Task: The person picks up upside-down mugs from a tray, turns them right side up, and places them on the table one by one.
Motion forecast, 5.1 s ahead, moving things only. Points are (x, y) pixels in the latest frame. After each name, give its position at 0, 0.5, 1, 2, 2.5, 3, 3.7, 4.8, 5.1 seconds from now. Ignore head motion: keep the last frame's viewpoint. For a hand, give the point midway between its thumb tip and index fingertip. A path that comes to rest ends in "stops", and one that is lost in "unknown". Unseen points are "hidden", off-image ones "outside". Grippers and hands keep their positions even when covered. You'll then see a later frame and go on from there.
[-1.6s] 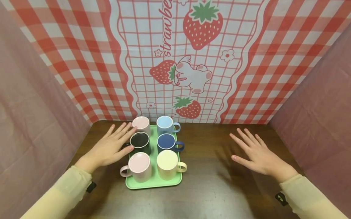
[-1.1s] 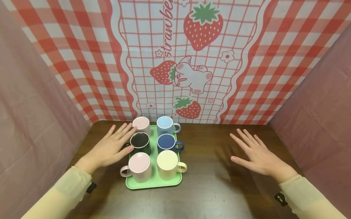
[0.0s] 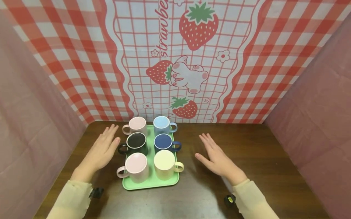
green tray: (151, 157) (151, 157) (151, 157) (151, 157) (161, 157) (176, 158) (184, 163) (184, 171) (184, 171)
pink mug: (138, 125) (138, 125) (138, 125) (138, 125) (148, 126) (163, 126) (170, 129) (169, 136) (169, 135)
light blue mug: (162, 125) (162, 125) (162, 125) (162, 124) (172, 126) (186, 127) (195, 131) (195, 138) (194, 137)
black mug: (137, 144) (137, 144) (137, 144) (137, 143) (148, 143) (162, 144) (171, 148) (169, 156) (169, 156)
navy blue mug: (163, 144) (163, 144) (163, 144) (164, 143) (174, 145) (189, 147) (197, 152) (197, 160) (197, 160)
pink mug: (137, 167) (137, 167) (137, 167) (137, 167) (148, 167) (163, 168) (171, 173) (170, 183) (170, 183)
pale yellow mug: (165, 164) (165, 164) (165, 164) (165, 164) (175, 166) (190, 168) (199, 174) (200, 183) (200, 183)
left hand: (124, 132) (127, 146) (128, 157) (128, 162) (139, 162) (153, 162) (161, 167) (160, 176) (160, 176)
right hand: (201, 145) (183, 148) (181, 156) (179, 158) (189, 160) (203, 162) (211, 169) (212, 176) (212, 176)

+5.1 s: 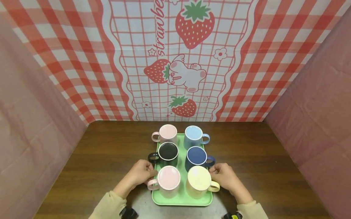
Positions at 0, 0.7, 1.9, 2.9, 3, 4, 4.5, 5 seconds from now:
left hand: (159, 174) (159, 173) (158, 170) (157, 134) (159, 134) (160, 136) (160, 137) (158, 132)

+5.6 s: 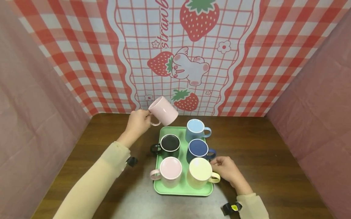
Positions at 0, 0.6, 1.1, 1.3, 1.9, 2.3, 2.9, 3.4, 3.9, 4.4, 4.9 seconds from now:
pink mug: (163, 111) (160, 111) (167, 111) (171, 112) (175, 114) (177, 115) (179, 115) (181, 114) (191, 112) (204, 111) (214, 112)
left hand: (154, 116) (163, 124) (173, 125) (177, 126) (182, 129) (183, 132) (185, 133) (187, 134) (170, 130) (158, 133) (156, 137)
right hand: (211, 166) (219, 160) (206, 135) (197, 131) (184, 130) (181, 131) (183, 129) (185, 128) (194, 126) (206, 123) (216, 122)

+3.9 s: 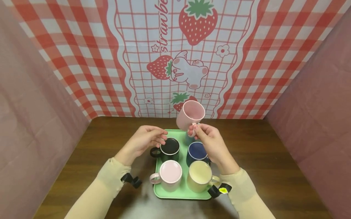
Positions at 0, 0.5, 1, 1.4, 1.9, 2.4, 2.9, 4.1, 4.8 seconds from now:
pink mug: (191, 115) (203, 114) (213, 114) (219, 115) (221, 118) (220, 121) (216, 123) stops
left hand: (169, 132) (158, 136) (156, 139) (156, 140) (158, 143) (159, 148) stops
right hand: (194, 128) (206, 126) (215, 124) (221, 124) (224, 125) (223, 126) (220, 129) stops

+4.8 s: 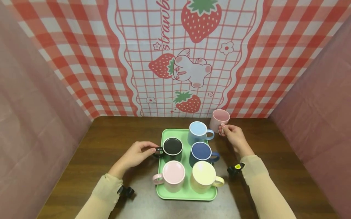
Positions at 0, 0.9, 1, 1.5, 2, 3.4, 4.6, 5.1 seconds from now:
light blue mug: (197, 132) (197, 132) (197, 132) (197, 132) (197, 132) (197, 132) (198, 131) (202, 126)
right hand: (223, 126) (227, 127) (228, 127) (220, 130) (213, 131) (213, 132) (214, 132) (218, 123)

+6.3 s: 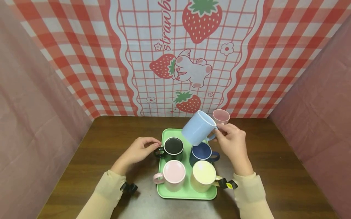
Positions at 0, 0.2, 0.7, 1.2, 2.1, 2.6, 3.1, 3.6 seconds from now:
light blue mug: (199, 128) (198, 127) (198, 124) (203, 119) (198, 121) (191, 122) stops
left hand: (163, 145) (165, 142) (174, 135) (183, 138) (197, 139) stops
right hand: (217, 128) (216, 129) (212, 129) (207, 132) (201, 137) (195, 139) stops

